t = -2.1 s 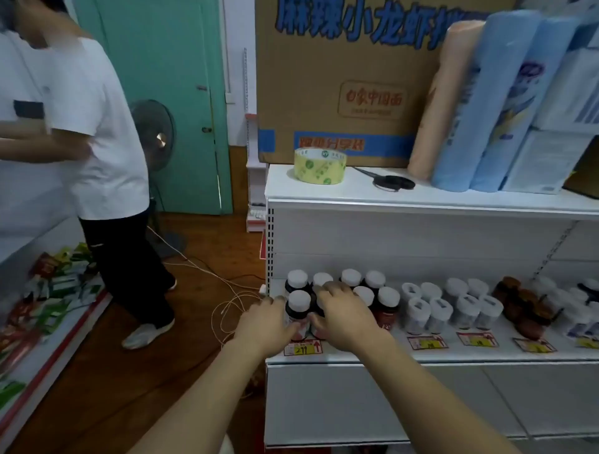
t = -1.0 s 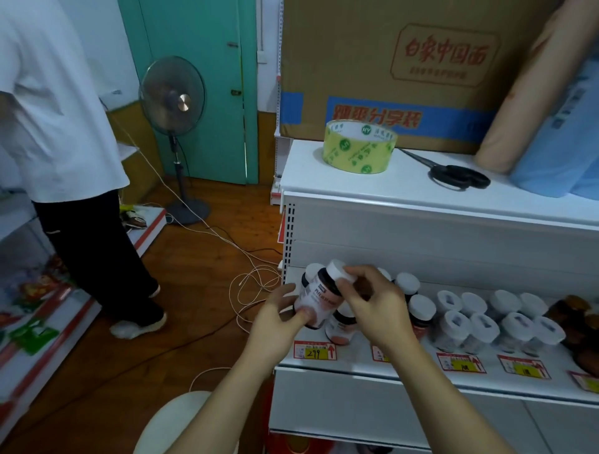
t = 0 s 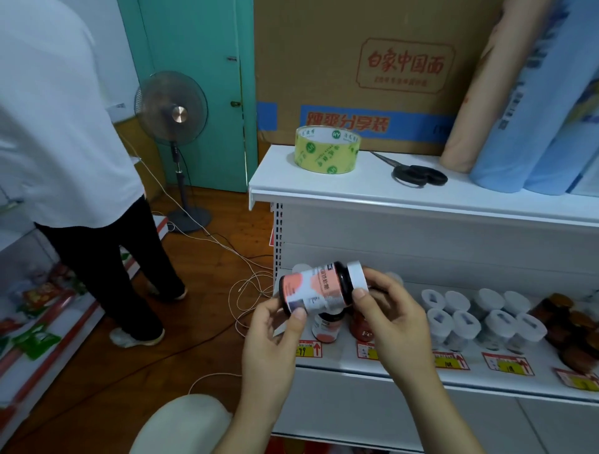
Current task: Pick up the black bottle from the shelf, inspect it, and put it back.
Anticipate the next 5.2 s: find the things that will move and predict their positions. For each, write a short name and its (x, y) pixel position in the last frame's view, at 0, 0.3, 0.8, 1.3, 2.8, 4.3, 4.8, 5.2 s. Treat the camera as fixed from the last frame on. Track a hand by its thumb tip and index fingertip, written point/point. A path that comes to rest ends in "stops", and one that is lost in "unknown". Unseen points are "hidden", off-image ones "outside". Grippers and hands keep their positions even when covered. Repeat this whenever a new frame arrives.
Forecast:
black bottle with white cap and pink-white label: (321, 287) (310, 299) (227, 311) (218, 317) (277, 294) (301, 271) (291, 291) (284, 293)
left hand: (301, 310)/(294, 296) (288, 311)/(280, 298) (266, 313)/(262, 297) (267, 311)/(265, 295) (279, 291)/(289, 304) (314, 299)/(285, 258) (308, 334)/(298, 294) (294, 339)/(274, 307)
right hand: (359, 291)/(358, 272) (352, 298)/(347, 275) (340, 298)/(334, 281) (343, 298)/(338, 277) (341, 294)/(353, 279) (364, 296)/(356, 285) (322, 288)/(321, 274) (302, 300)/(303, 285)

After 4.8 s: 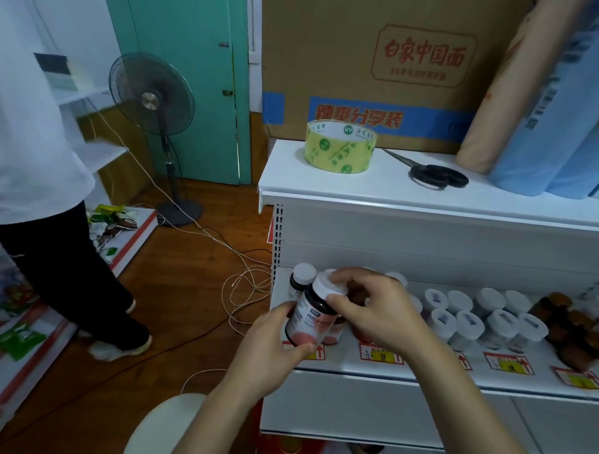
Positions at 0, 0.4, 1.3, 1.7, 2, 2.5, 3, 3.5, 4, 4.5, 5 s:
black bottle with white cap and pink-white label: (315, 311) (294, 303) (295, 295) (307, 324) stops
black bottle with white cap and pink-white label: (334, 330) (334, 330) (334, 330) (328, 317) (335, 314) (345, 299) (352, 298) (342, 304) (338, 304) (337, 298) (330, 295)
left hand: (314, 341)/(302, 298) (297, 343)/(276, 309) (294, 363)/(285, 330) (298, 370)/(288, 337) (308, 345)/(300, 322) (318, 326)/(317, 315) (317, 314)/(312, 301) (308, 319)/(302, 300) (299, 314)/(300, 298) (304, 314)/(302, 298) (299, 310)/(293, 290)
right hand: (331, 294)/(329, 278) (306, 303)/(306, 287) (311, 301)/(312, 280) (331, 313)/(338, 303) (343, 311)/(348, 298) (372, 286)/(375, 273) (392, 299)/(389, 274) (385, 302)/(381, 279) (378, 302)/(379, 277) (377, 300)/(377, 277) (372, 298)/(371, 278)

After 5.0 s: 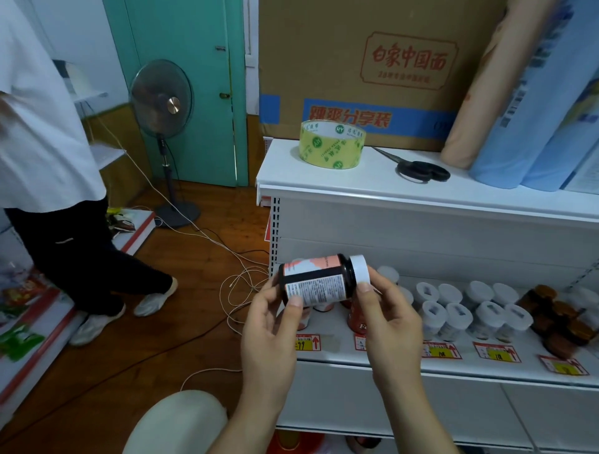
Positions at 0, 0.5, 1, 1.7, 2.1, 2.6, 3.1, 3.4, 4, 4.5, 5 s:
black bottle with white cap and pink-white label: (323, 279) (318, 278) (319, 283) (325, 284) (334, 281) (336, 282) (341, 287) (334, 299) (329, 305) (327, 308) (327, 314)
left hand: (295, 296)/(289, 278) (290, 292)/(284, 279) (291, 286)/(293, 291) (293, 291)/(314, 294) (299, 290)/(306, 290) (326, 294)/(295, 264) (325, 307)/(305, 263) (321, 325)/(312, 291) (304, 352)/(296, 327) (298, 357)/(293, 343) (295, 349)/(289, 338)
right hand: (363, 284)/(362, 266) (359, 281)/(357, 269) (359, 283)/(359, 277) (329, 298)/(356, 264) (358, 285)/(365, 268) (374, 290)/(364, 289) (379, 289)/(370, 277) (363, 289)/(364, 280) (338, 300)/(339, 287) (333, 301)/(335, 295) (314, 273)/(313, 266)

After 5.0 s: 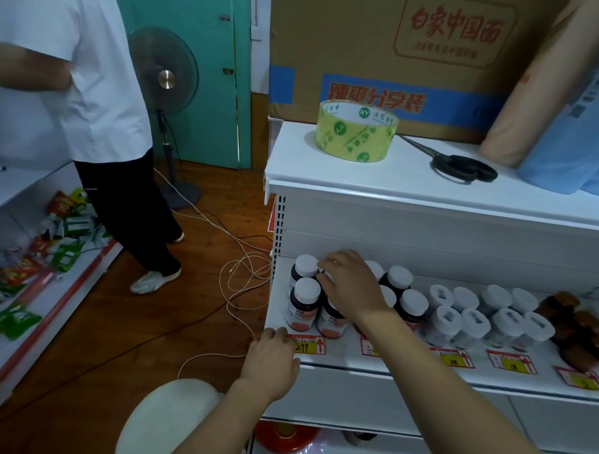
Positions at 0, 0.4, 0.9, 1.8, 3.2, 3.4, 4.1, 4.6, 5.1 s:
black bottle with white cap and pink-white label: (304, 270) (295, 269) (299, 252) (356, 302) (352, 302) (348, 290) (343, 280) (344, 275) (354, 283)
left hand: (298, 353)/(291, 339) (292, 348)/(288, 342) (286, 296)/(281, 280) (308, 301)/(307, 296) (293, 288)/(298, 279) (299, 290)/(300, 273) (297, 284)/(295, 278) (301, 281)/(301, 279) (301, 277)/(315, 284)
right hand: (322, 273)/(321, 265) (296, 265)/(306, 263) (312, 242)/(316, 239) (378, 291)/(378, 268) (381, 289)/(380, 273) (378, 284)/(379, 269) (368, 281)/(367, 258) (366, 278)/(370, 255) (351, 282)/(381, 259)

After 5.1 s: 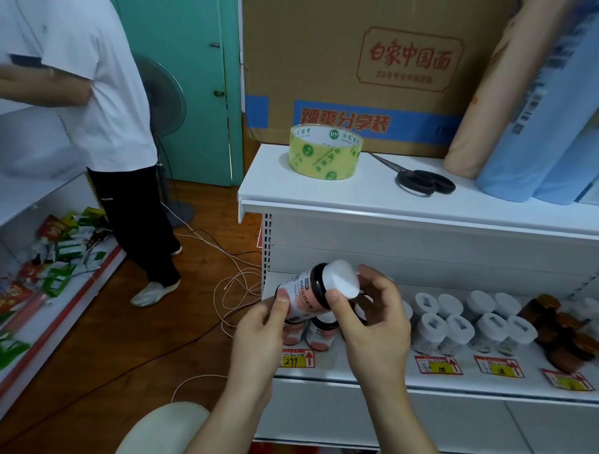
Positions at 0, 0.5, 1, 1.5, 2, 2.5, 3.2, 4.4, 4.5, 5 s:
black bottle with white cap and pink-white label: (316, 291) (324, 291) (325, 286) (312, 291) (295, 261) (289, 284) stops
black bottle with white cap and pink-white label: hidden hidden hidden hidden (314, 289) hidden hidden (334, 278) (336, 291) (327, 308)
left hand: (283, 290)/(297, 296) (292, 294)/(309, 296) (299, 303)/(284, 281) (291, 305)/(277, 276) (293, 340)/(276, 316) (291, 365)/(275, 354) (289, 362)/(277, 356) (309, 300)/(313, 301) (313, 307)/(319, 306) (297, 324)/(302, 322)
right hand: (328, 293)/(355, 269) (327, 300)/(353, 270) (365, 289)/(357, 279) (351, 293)/(346, 291) (309, 254)/(315, 242) (291, 281)/(295, 270) (296, 278)/(294, 270) (356, 249)/(353, 248) (364, 257)/(360, 262) (369, 294)/(365, 277)

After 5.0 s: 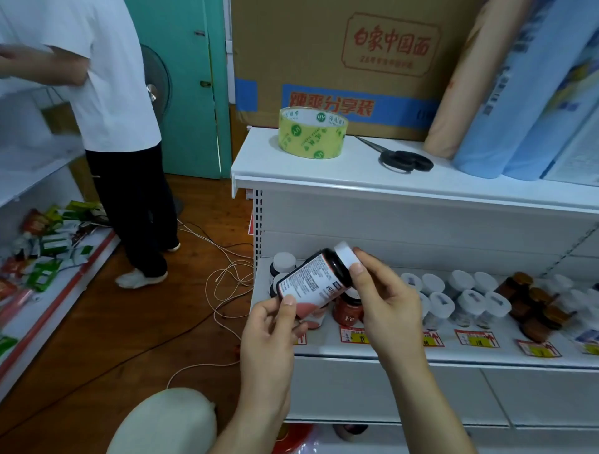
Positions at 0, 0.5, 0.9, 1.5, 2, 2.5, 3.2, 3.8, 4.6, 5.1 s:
black bottle with white cap and pink-white label: (316, 281) (312, 284) (314, 275) (309, 267) (306, 263) (308, 267) (310, 270) (307, 274) (318, 275) (318, 272)
left hand: (288, 297)/(293, 296) (290, 300)/(283, 295) (287, 298)/(281, 287) (277, 285)/(276, 278) (280, 280)/(276, 274) (279, 283)/(276, 273) (282, 285)/(283, 280) (274, 283)/(281, 284) (279, 282)/(295, 283) (305, 292)/(281, 259)
right hand: (355, 266)/(351, 250) (357, 274)/(349, 256) (354, 275)/(349, 251) (350, 266)/(343, 243) (345, 260)/(339, 242) (340, 266)/(336, 252) (336, 265)/(342, 255) (345, 266)/(342, 258) (328, 287)/(354, 256) (357, 281)/(345, 268)

